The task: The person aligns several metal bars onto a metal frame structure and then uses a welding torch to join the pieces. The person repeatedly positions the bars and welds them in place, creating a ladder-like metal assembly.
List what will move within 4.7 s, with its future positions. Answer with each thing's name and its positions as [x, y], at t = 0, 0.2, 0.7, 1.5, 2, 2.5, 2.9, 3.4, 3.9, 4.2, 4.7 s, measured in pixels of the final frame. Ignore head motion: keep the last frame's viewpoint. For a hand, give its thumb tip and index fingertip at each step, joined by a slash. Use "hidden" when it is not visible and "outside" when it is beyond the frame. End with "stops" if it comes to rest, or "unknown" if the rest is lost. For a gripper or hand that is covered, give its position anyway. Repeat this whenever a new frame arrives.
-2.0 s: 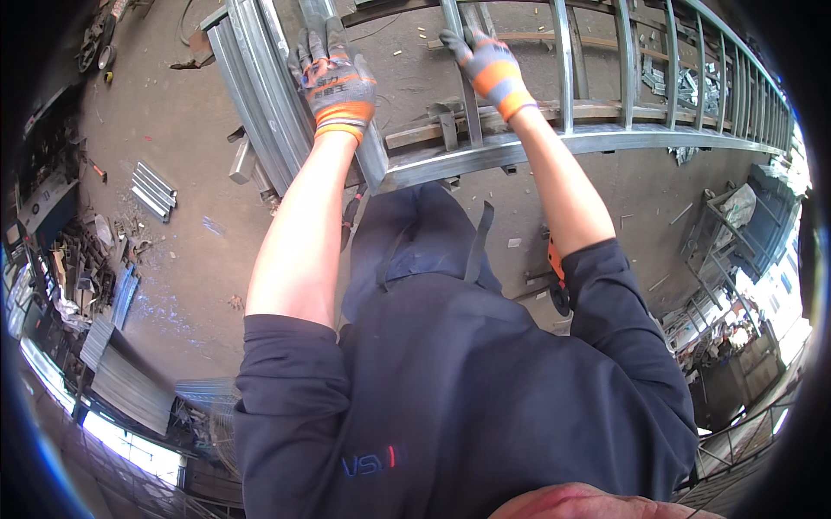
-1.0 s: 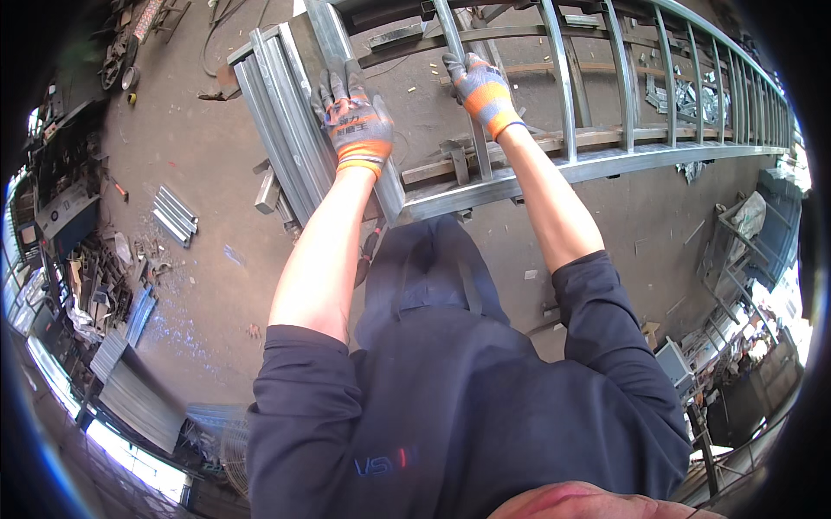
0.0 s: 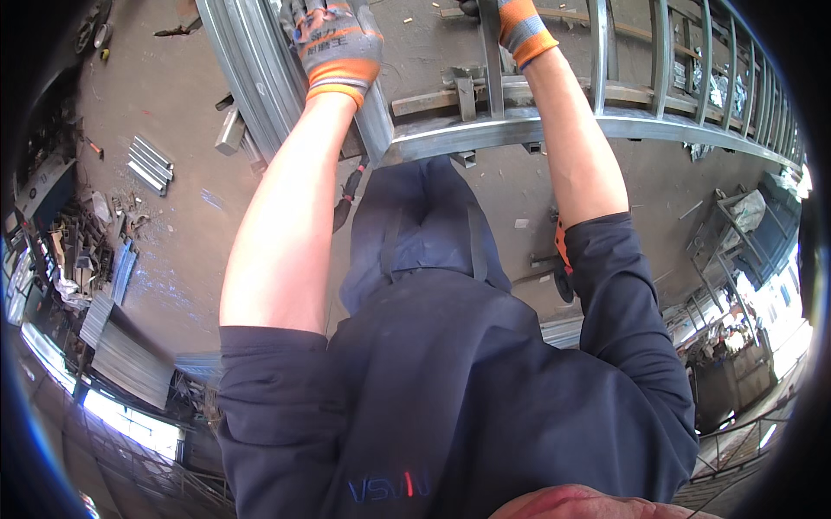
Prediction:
galvanized metal rung bar: [492, 32] [494, 35] [493, 38] [489, 5] [481, 9] [484, 2] stops
silver welding torch with red hose: [230, 131] [230, 131] [230, 131] [230, 131] [230, 131] [230, 131] [230, 131] [259, 114] [272, 117] [260, 162] [359, 345]
left hand: [359, 12]/outside [359, 10]/outside [359, 7]/[337, 7] [365, 16]/outside [365, 15]/outside [359, 10]/outside [374, 5]/outside [295, 159]/[302, 159] [316, 154]/[301, 147] [302, 198]/[309, 211] [362, 321]/[361, 300]
right hand: outside outside outside outside outside outside [387, 215]/[377, 178] [370, 251]/[375, 222] [300, 269]/[302, 236] [320, 275]/[325, 245] [321, 386]/[388, 412]

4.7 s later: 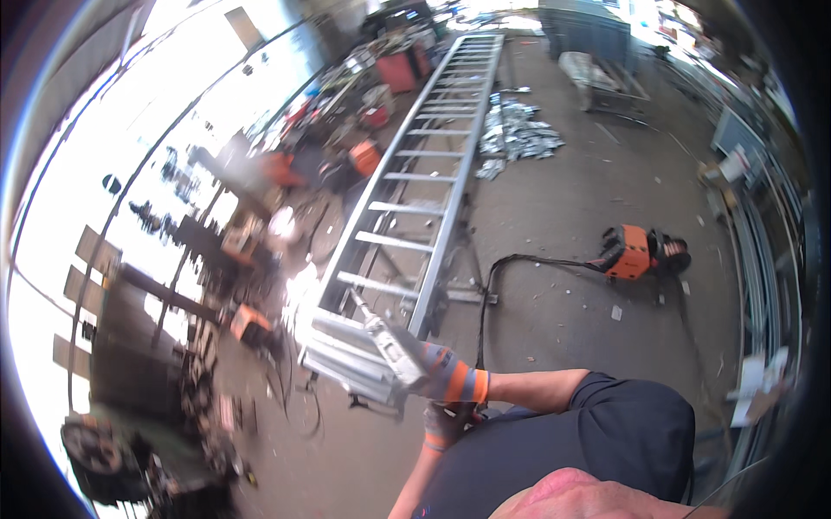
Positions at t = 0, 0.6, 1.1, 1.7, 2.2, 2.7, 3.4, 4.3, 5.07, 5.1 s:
silver welding torch with red hose: [396, 350] [498, 388] [479, 430] [492, 374] [391, 238] [401, 287] [425, 314] [470, 428] [424, 432] [424, 433]
left hand: [467, 404]/[453, 393] [422, 395]/[427, 373] [380, 314]/[373, 302] [419, 374]/[426, 352] [394, 306]/[424, 288] [410, 254]/[419, 259] [436, 280]/[442, 280] [443, 370]/[439, 348] [405, 399]/[406, 388] [405, 399]/[406, 388]
right hand: [401, 386]/[392, 332] [522, 396]/[504, 371] [506, 431]/[487, 410] [503, 388]/[503, 377] [389, 262]/[425, 275] [414, 326]/[461, 319] [438, 365]/[474, 358] [513, 439]/[485, 443] [457, 454]/[465, 454] [457, 454]/[465, 454]

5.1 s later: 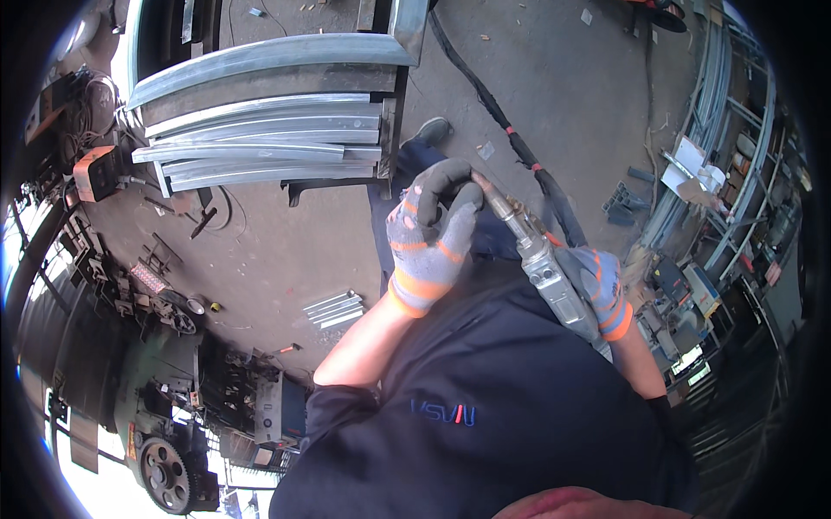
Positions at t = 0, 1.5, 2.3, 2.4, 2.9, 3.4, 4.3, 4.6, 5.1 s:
silver welding torch with red hose: [552, 282] [597, 278] outside outside outside outside outside outside outside
left hand: [469, 200]/[460, 169] [585, 263]/[600, 229] [679, 365]/[671, 337] [712, 396]/[704, 363] [737, 472]/[772, 385] unknown
right hand: [568, 275]/[558, 256] [575, 297]/[582, 255] outside outside outside outside outside outside outside

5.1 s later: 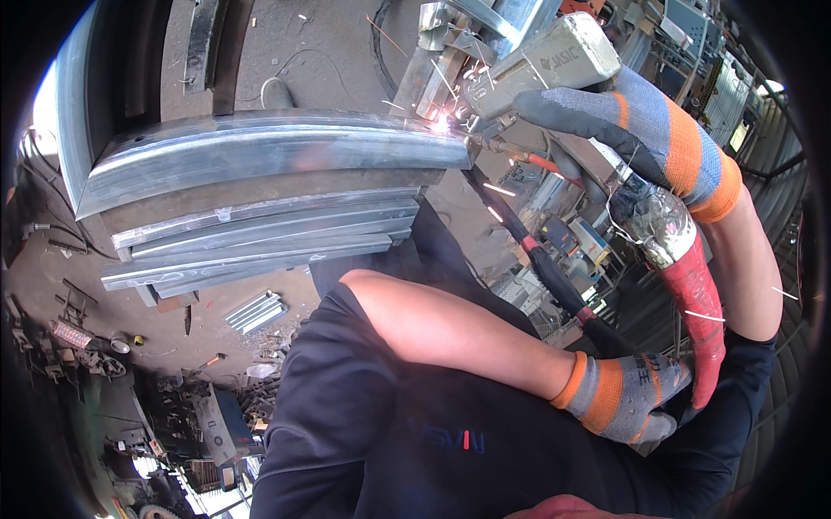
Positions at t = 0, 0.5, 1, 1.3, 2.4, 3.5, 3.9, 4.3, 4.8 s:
silver welding torch with red hose: [545, 69] [554, 72] [561, 80] [565, 83] [588, 107] [551, 240] [539, 238] [535, 237] [534, 233]
left hand: [650, 438]/[671, 403] [655, 448]/[668, 400] [651, 450]/[673, 404] [650, 453]/[670, 407] [642, 464]/[667, 418] [368, 192]/[391, 146] unknown
right hand: [562, 138]/[510, 106] [581, 161]/[529, 123] [584, 176]/[537, 131] [585, 177]/[546, 136] [592, 200]/[556, 151] [539, 276]/[541, 227] [533, 258]/[531, 220] [534, 254]/[523, 220] [543, 247]/[521, 224]

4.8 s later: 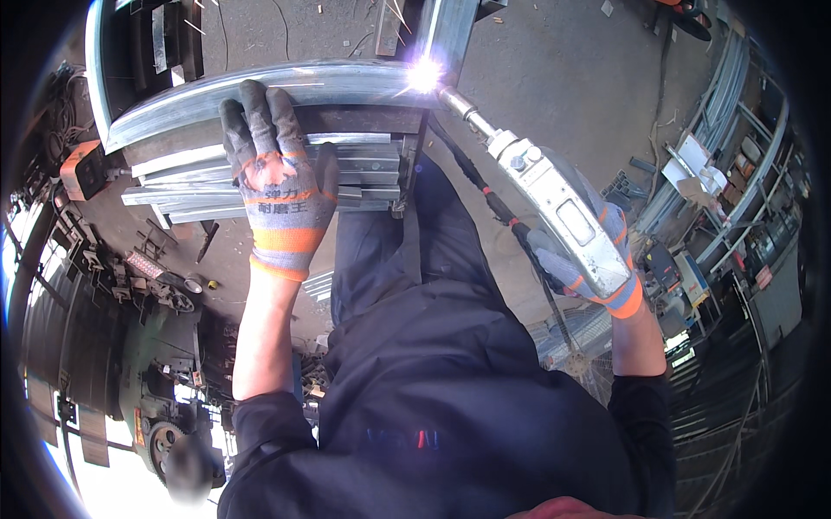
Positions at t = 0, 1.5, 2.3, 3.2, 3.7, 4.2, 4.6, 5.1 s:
silver welding torch with red hose: [556, 208] [556, 219] [555, 228] [552, 233] [547, 230] [518, 263] [405, 305] [306, 343]
left hand: [328, 150]/[275, 86] [309, 151]/[277, 85] [299, 149]/[277, 83] [299, 150]/[276, 84] [303, 147]/[280, 85] [284, 127]/[244, 68] [185, 150]/[141, 116] [166, 153]/[148, 112]
right hand: [566, 230]/[540, 194] [551, 251]/[538, 212] [549, 259]/[539, 214] [544, 266]/[539, 214] [536, 255]/[541, 204] [504, 287]/[513, 274] [391, 310]/[414, 286] [281, 336]/[303, 340]

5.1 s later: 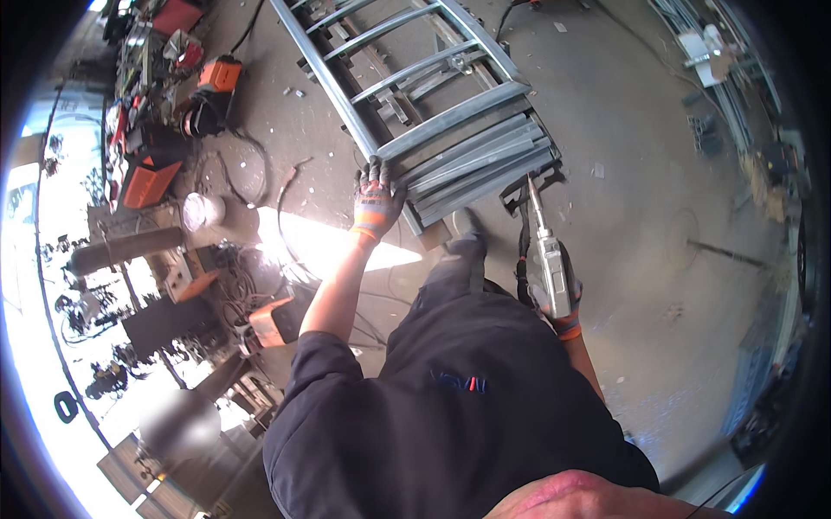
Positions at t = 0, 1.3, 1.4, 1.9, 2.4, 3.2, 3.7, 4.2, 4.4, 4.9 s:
silver welding torch with red hose: [553, 270] [345, 320] [331, 317] [313, 336] [293, 492] [427, 130] stops
left hand: [405, 189]/[389, 161] [366, 177]/[394, 162] [364, 174]/[392, 158] [351, 179]/[382, 167] [271, 314]/[280, 316] [181, 243]/[208, 264] [198, 212]/[221, 233] [181, 202]/[234, 236] [176, 189]/[234, 236] [182, 188]/[229, 234]
right hand: [532, 288]/[549, 255] [324, 302]/[357, 293] [318, 314]/[348, 293] [298, 305]/[315, 310] [267, 425]/[313, 438] [382, 95]/[394, 111] [389, 101]/[397, 116] [392, 100]/[397, 113] [389, 100]/[394, 113] [394, 100]/[401, 116]

